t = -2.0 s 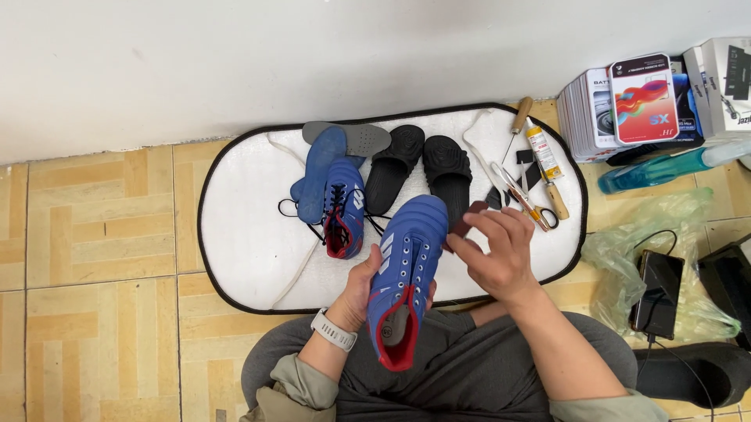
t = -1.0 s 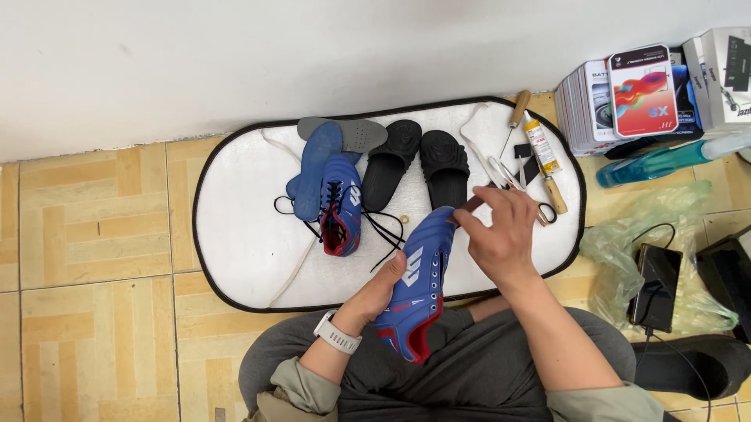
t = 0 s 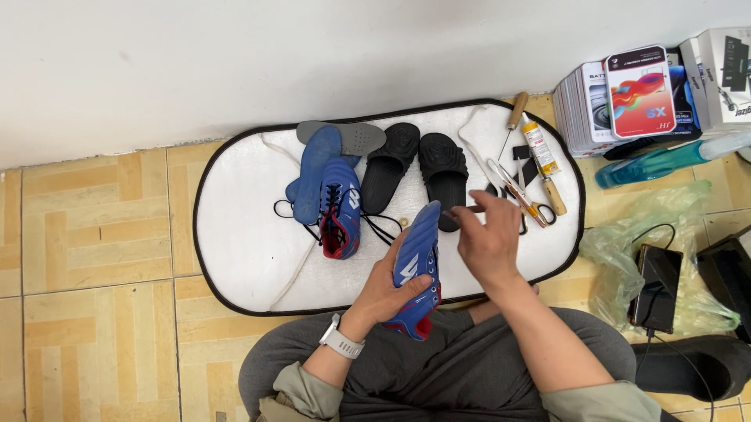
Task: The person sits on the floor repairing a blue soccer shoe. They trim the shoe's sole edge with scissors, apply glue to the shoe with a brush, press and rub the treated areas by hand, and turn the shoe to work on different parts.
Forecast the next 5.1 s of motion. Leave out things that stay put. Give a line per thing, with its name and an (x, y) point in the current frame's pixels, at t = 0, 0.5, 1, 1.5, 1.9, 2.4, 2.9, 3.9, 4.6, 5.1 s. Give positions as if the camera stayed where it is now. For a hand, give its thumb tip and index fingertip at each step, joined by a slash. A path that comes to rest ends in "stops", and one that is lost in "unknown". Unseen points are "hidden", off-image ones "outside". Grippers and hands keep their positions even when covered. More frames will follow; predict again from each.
unlaced blue soccer shoe: (417, 270) (421, 268) (424, 269) (423, 260) (421, 256) (428, 259) (426, 256) (427, 261) (427, 268) (426, 269)
brown sandpaper piece: (461, 213) (452, 220) (466, 203) (468, 208) (466, 211) (474, 201) (483, 211) (485, 204) (478, 208) (469, 222)
left hand: (432, 278)/(411, 231) (435, 279)/(414, 229) (438, 286)/(421, 231) (436, 285)/(418, 227) (433, 281)/(413, 223) (434, 287)/(420, 229) (433, 284)/(420, 226) (434, 290)/(421, 231) stops
right hand: (454, 210)/(452, 215) (448, 218)/(445, 219) (462, 202)/(460, 202) (467, 210)/(458, 216) (466, 218)/(454, 223) (471, 207)/(458, 213) (483, 217)/(464, 226) (487, 206)/(472, 214) (474, 205)/(471, 210) (468, 221)/(463, 223)

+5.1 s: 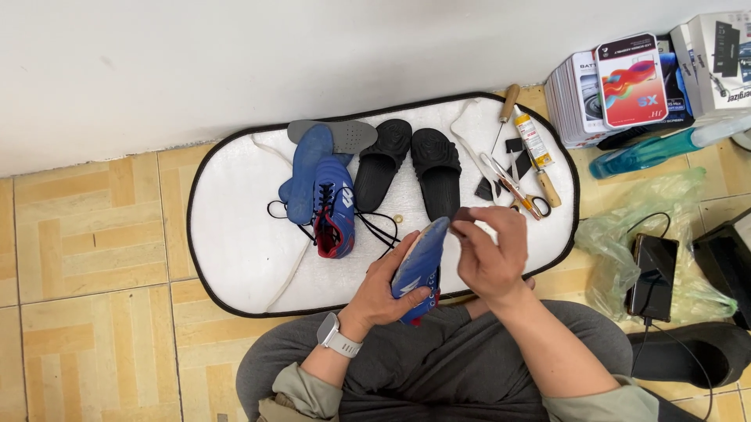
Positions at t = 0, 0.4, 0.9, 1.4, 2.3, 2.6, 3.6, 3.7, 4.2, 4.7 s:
unlaced blue soccer shoe: (420, 266) (419, 269) (411, 271) (411, 272) (412, 272) (399, 274) (394, 279) stops
brown sandpaper piece: (461, 218) (453, 220) (456, 205) (455, 207) (450, 209) (457, 209) (451, 232) (440, 260) (443, 247) (445, 247)
left hand: (429, 293)/(414, 233) (429, 292)/(414, 233) (415, 289)/(416, 249) (415, 286)/(420, 253) (417, 288)/(419, 253) (386, 261)/(404, 249) (367, 238)/(413, 279) (369, 237)/(412, 276) (369, 238)/(412, 278) (373, 236)/(412, 268)
right hand: (460, 218)/(455, 219) (451, 220)/(450, 219) (454, 208)/(455, 205) (452, 210)/(453, 207) (450, 213)/(448, 209) (455, 210)/(449, 206) (438, 246)/(434, 251) (432, 265)/(428, 269) (434, 256)/(431, 265) (434, 256)/(431, 263)

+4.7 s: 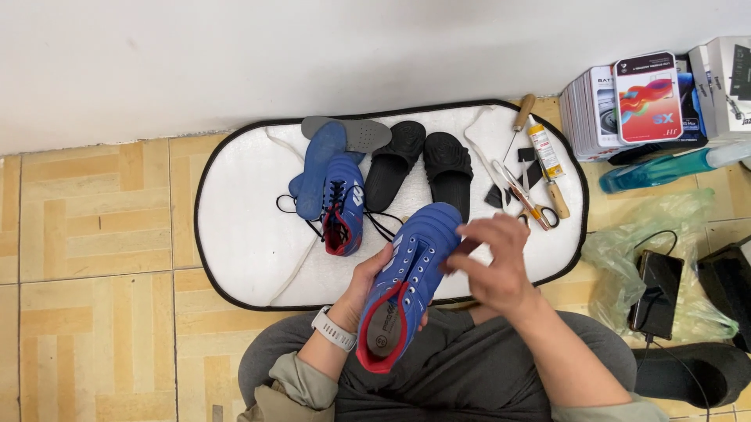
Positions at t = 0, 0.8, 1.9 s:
brown sandpaper piece: (461, 251) (453, 245) (451, 230)
left hand: (387, 235)/(423, 270) (401, 248)/(417, 256) (432, 270)/(413, 236)
right hand: (450, 258)/(446, 265) (447, 245)/(445, 252) (446, 226)/(443, 233)

